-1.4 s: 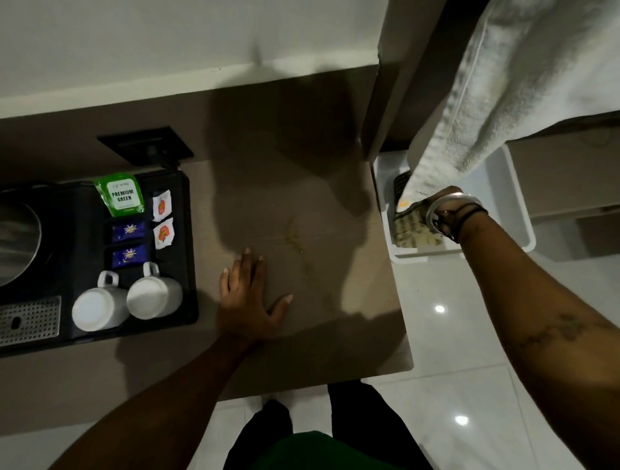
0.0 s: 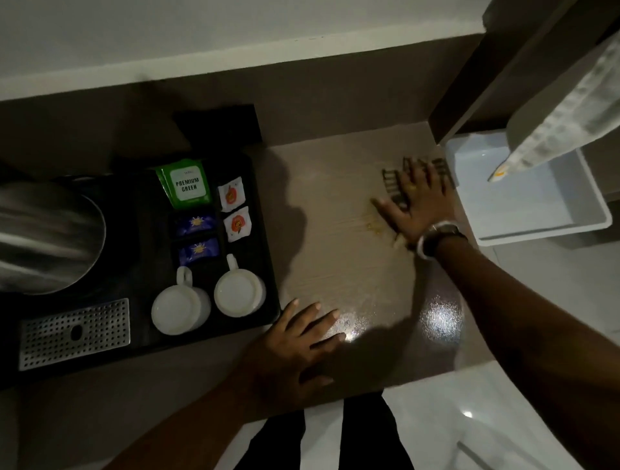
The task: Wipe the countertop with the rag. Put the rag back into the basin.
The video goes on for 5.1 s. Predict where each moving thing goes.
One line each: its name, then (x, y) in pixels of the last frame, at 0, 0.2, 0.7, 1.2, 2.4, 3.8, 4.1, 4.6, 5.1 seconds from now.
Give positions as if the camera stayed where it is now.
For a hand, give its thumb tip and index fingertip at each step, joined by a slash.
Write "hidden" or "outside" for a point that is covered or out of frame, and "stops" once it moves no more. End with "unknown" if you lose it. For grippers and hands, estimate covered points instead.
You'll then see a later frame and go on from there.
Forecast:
striped rag: (409, 189) (335, 216) (340, 192) (375, 169) (349, 220) (438, 274) (341, 222) (401, 305) (500, 200)
left hand: (331, 374)/(341, 330) (331, 377)/(342, 333) (331, 373)/(339, 330) (330, 373)/(340, 331) (330, 373)/(339, 332) (330, 376)/(339, 332) (331, 377)/(338, 333) (362, 302)/(352, 277) (410, 268)/(375, 242)
right hand: (369, 198)/(390, 170) (325, 263)/(330, 224) (317, 210)/(331, 178) (341, 187)/(353, 163) (335, 260)/(338, 226) (414, 276)/(422, 243) (325, 253)/(334, 209) (423, 324)/(419, 317) (511, 174)/(507, 167)

